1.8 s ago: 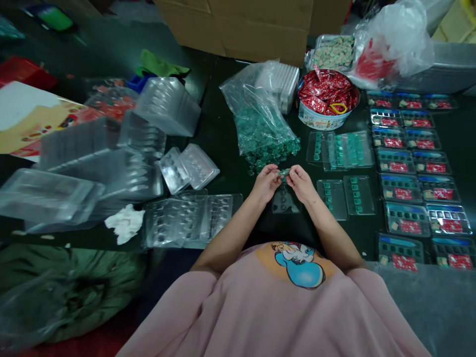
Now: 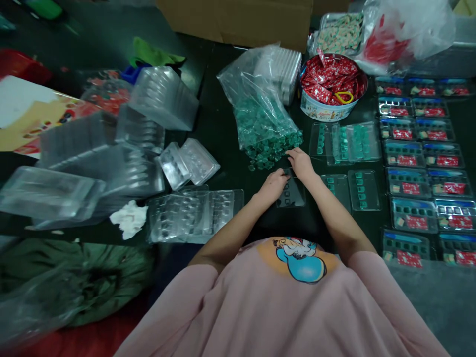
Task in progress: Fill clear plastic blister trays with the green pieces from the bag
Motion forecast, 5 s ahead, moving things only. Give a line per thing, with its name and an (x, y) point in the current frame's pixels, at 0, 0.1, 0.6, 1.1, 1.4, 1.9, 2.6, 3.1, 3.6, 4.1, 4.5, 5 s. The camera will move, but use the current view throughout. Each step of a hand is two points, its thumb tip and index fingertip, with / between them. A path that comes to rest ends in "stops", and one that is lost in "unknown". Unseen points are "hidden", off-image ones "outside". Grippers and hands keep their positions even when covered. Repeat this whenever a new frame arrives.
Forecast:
small translucent green piece: (287, 154) (286, 152) (286, 163) (286, 169) (285, 170) (286, 176) (285, 177) (285, 177) (287, 175) (286, 174) stops
left hand: (287, 182)/(292, 181) (287, 183)/(292, 179) (285, 167)/(285, 161) (284, 173)/(283, 167) (284, 173)/(284, 166) (285, 181)/(286, 174) (284, 178)/(281, 178) (285, 178)/(281, 178) (286, 176)/(281, 171) (285, 175)/(282, 168) (285, 176)/(284, 167) (285, 170)/(278, 165)
right hand: (290, 159)/(284, 156) (287, 157)/(282, 154) (287, 162)/(288, 163) (287, 170)/(286, 168) (288, 171)/(286, 172) (289, 178)/(289, 180) (285, 179)/(285, 179) (286, 180)/(288, 181) (289, 177)/(290, 179) (289, 177)/(291, 177) (288, 175)/(297, 175) (293, 172)/(301, 173)

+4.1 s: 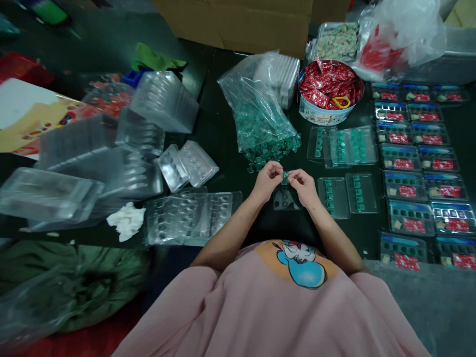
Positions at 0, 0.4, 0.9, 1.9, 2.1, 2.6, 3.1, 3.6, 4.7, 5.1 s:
small translucent green piece: (285, 177) (285, 177) (287, 174) (283, 176) (284, 177) (283, 179) (284, 181) (285, 185) (286, 188) hidden
left hand: (284, 178)/(280, 172) (284, 179)/(283, 171) (283, 173)/(277, 169) (281, 176)/(273, 173) (281, 177)/(274, 174) (282, 182)/(276, 176) (281, 179)/(277, 173) (281, 187)/(284, 184) (284, 190)/(289, 189) (288, 188)/(291, 187)
right hand: (287, 180)/(290, 180) (287, 178)/(295, 178) (291, 176)/(300, 176) (288, 177)/(293, 176) (287, 179)/(293, 176) (286, 181)/(294, 179) (288, 179)/(295, 176) (289, 186)/(291, 185) (291, 189)/(287, 189) (304, 145)/(299, 138)

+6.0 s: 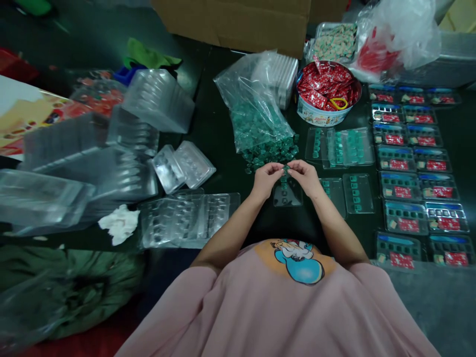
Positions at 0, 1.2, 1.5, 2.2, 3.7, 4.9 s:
small translucent green piece: (286, 170) (286, 181) (283, 181) (285, 189) hidden hidden
small translucent green piece: hidden hidden hidden hidden (295, 160) (284, 181)
left hand: (284, 171)/(284, 168) (285, 182)/(284, 181) (280, 181)/(280, 179) (282, 190)/(281, 186) (282, 175)/(285, 170) (282, 182)/(284, 181)
right hand: (287, 171)/(288, 166) (285, 178)/(285, 177) (284, 181)/(287, 181) (288, 190)/(289, 191) (299, 162)/(294, 158) (288, 182)/(285, 181)

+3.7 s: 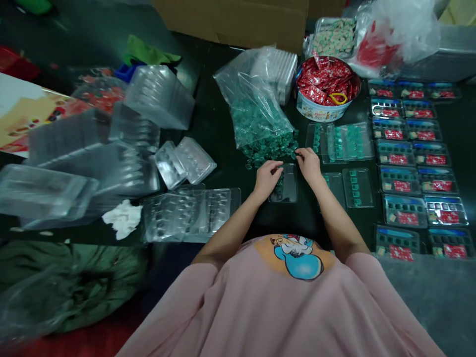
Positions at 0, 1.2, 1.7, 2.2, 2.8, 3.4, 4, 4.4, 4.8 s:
small translucent green piece: (295, 155) (284, 175) (282, 193) (280, 198) (286, 193) (286, 190) stops
left hand: (282, 170)/(284, 165) (282, 175)/(283, 175) (281, 197)/(280, 196) (276, 202)/(277, 199) (280, 195)/(285, 192) (282, 192)/(287, 190) (286, 192)/(288, 190) (285, 193)/(284, 191) (282, 191)/(286, 190)
right hand: (298, 157)/(294, 153) (287, 176)/(284, 175) (285, 191)/(281, 191) (284, 201)/(285, 202) (292, 192)/(289, 194) (291, 187)/(289, 188) (290, 191)/(287, 189) stops

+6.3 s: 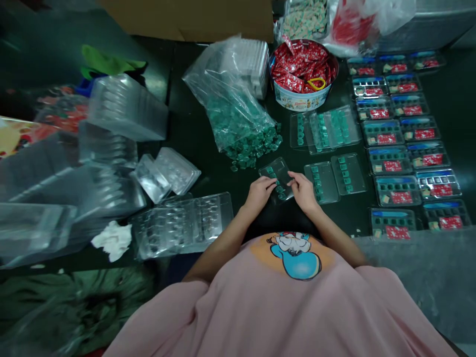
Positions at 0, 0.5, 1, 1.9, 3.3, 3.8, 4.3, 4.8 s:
clear plastic blister tray: (279, 179) (280, 180) (348, 173) stops
clear plastic blister tray: (215, 217) (215, 217) (215, 217) (256, 193) (263, 185) stops
small translucent green piece: hidden hidden hidden hidden (275, 149) (259, 169) (263, 165) (266, 167)
left hand: (276, 184)/(279, 181) (281, 183)/(283, 181) (282, 206)/(288, 199) (270, 206)/(277, 193) (235, 174)/(236, 170) (260, 172)/(258, 169) (262, 166)/(261, 161) (264, 167)/(266, 164)
right hand: (297, 183)/(287, 173) (296, 178)/(289, 172) (367, 174)/(366, 165) (279, 183)/(276, 174) (278, 153)/(274, 146) (262, 172)/(257, 168) (263, 166)/(267, 163) (278, 163)/(279, 162)

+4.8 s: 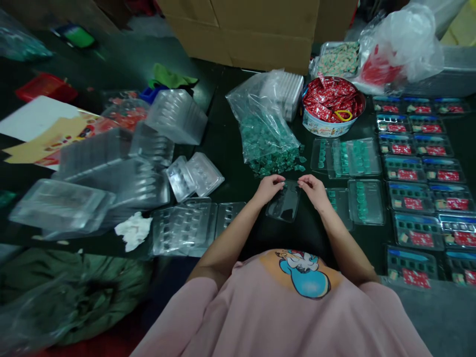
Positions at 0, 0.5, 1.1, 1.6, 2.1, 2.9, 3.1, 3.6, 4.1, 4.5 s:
small translucent green piece: hidden hidden (302, 163) (296, 178) (292, 183) (289, 181) (291, 180) (291, 186) stops
left hand: (284, 183)/(285, 181) (286, 182)/(288, 181) (288, 182)/(292, 179) (287, 180)/(290, 172) (292, 187)/(290, 182) (287, 184)/(289, 178) (289, 182)/(288, 175) (290, 188)/(289, 178) (286, 184)/(285, 176) (284, 189)/(287, 183)
right hand: (299, 182)/(299, 181) (304, 177)/(300, 175) (303, 169)/(300, 162) (298, 177)/(299, 172) (292, 185)/(296, 180) (301, 176)/(297, 173) (299, 178)/(292, 174) (292, 188)/(293, 189) (295, 182)/(297, 185) (293, 188)/(293, 189)

